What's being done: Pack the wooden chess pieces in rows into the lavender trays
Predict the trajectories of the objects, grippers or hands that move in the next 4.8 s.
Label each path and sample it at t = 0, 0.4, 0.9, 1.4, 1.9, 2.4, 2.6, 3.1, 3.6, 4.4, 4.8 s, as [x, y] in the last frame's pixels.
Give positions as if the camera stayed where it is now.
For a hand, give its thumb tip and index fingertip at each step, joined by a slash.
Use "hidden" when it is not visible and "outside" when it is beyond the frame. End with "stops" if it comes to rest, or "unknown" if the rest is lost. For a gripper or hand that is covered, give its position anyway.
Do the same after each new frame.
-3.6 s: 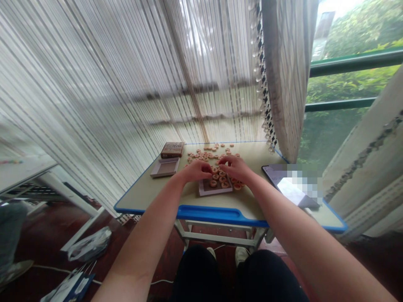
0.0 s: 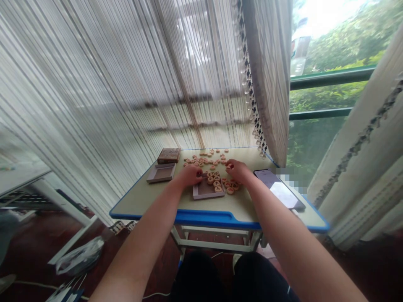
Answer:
round wooden chess piece: [227, 166] [222, 161] [211, 168] [209, 169] [206, 180] [209, 185] stops
left hand: [201, 177]/[201, 176] [203, 171]/[202, 171] [209, 171]/[210, 170] [208, 171]/[208, 169] [203, 181]/[204, 181] [207, 186]/[210, 185] [208, 186]/[211, 185] [208, 186]/[210, 185] [203, 174]/[205, 171] [188, 164]/[191, 161] [193, 170]/[199, 170]
right hand: [228, 170]/[226, 166] [223, 165]/[220, 160] [209, 175]/[212, 170] [210, 177]/[210, 167] [216, 168]/[217, 164] [218, 166]/[219, 165] [230, 166]/[231, 165] [232, 169]/[239, 169] [233, 174]/[240, 176] [228, 165]/[227, 163] [224, 164]/[222, 164]

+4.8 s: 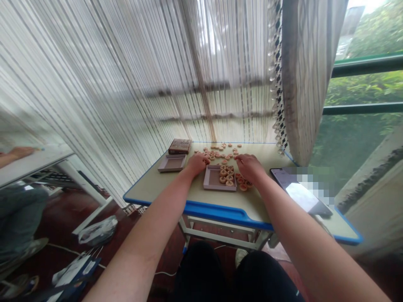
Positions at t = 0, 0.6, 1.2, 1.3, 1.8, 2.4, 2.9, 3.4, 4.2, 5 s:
round wooden chess piece: hidden hidden hidden hidden [206, 159] [205, 156] [219, 178] [219, 181] [222, 182] [223, 184]
left hand: [205, 163]/[210, 163] [206, 160]/[212, 157] [206, 162]/[210, 158] [206, 161]/[209, 156] [207, 161]/[209, 159] [208, 157]/[205, 155] [219, 180]/[219, 175] [217, 184]/[218, 182] [219, 184]/[218, 183] [215, 163]/[222, 165]

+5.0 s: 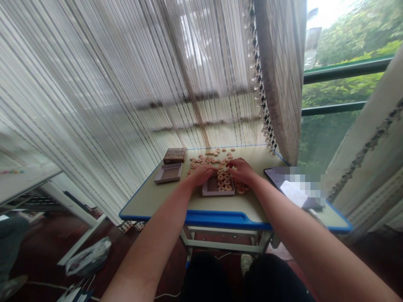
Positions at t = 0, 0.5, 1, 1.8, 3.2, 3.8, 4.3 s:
round wooden chess piece: hidden hidden hidden [211, 164] [212, 167] [216, 167] [215, 174]
left hand: [211, 170]/[218, 171] [207, 161]/[208, 168] unknown
right hand: [229, 170]/[226, 168] [227, 167]/[228, 168] [228, 166]/[228, 167] [227, 165]/[228, 166] [225, 166]/[222, 166] [221, 165]/[221, 161] [231, 155]/[230, 159]

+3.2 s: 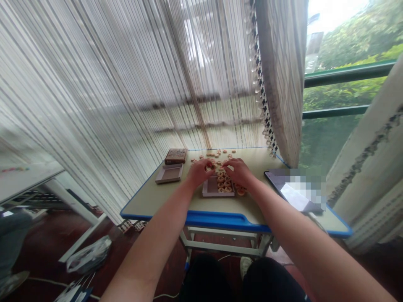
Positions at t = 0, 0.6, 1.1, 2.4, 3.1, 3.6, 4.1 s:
round wooden chess piece: [213, 167] [216, 167] [216, 174] [221, 182] stops
left hand: [213, 170]/[211, 166] [219, 171]/[218, 165] [218, 178]/[217, 174] [221, 187]/[220, 183] [215, 175]/[216, 173] [201, 167]/[206, 164] [199, 168]/[207, 163]
right hand: [225, 166]/[222, 166] [222, 165]/[222, 162] [232, 156]/[231, 159] [227, 176]/[228, 176] [231, 162]/[231, 169] [230, 161]/[228, 168] [230, 161]/[228, 168]

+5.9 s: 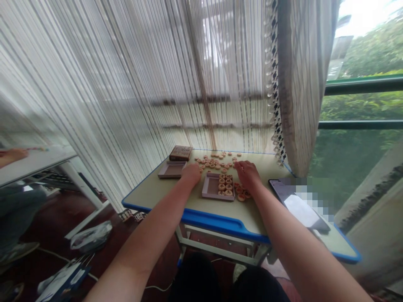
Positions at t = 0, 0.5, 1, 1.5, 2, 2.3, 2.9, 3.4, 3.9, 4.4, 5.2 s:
round wooden chess piece: [200, 169] [205, 164] [221, 167] [220, 168] [223, 168] [216, 173] [215, 189] [215, 189] [213, 188] [214, 188] [206, 178]
left hand: [199, 173]/[199, 171] [206, 169]/[207, 158] [222, 171]/[223, 161] [221, 175]/[221, 167] [222, 174]/[223, 167] [220, 179]/[220, 173] [221, 197]/[220, 191] [221, 193]/[219, 191] [218, 191]/[216, 190] [220, 192]/[218, 192] [210, 178]/[212, 175]
right hand: [237, 164]/[235, 167] [235, 165]/[232, 166] [225, 168]/[223, 167] [227, 167]/[224, 166] [227, 167]/[224, 167] [237, 159]/[231, 166] [239, 160]/[232, 168] [233, 164]/[230, 172] [234, 163]/[230, 171] [233, 163]/[230, 171] [233, 169]/[233, 172]

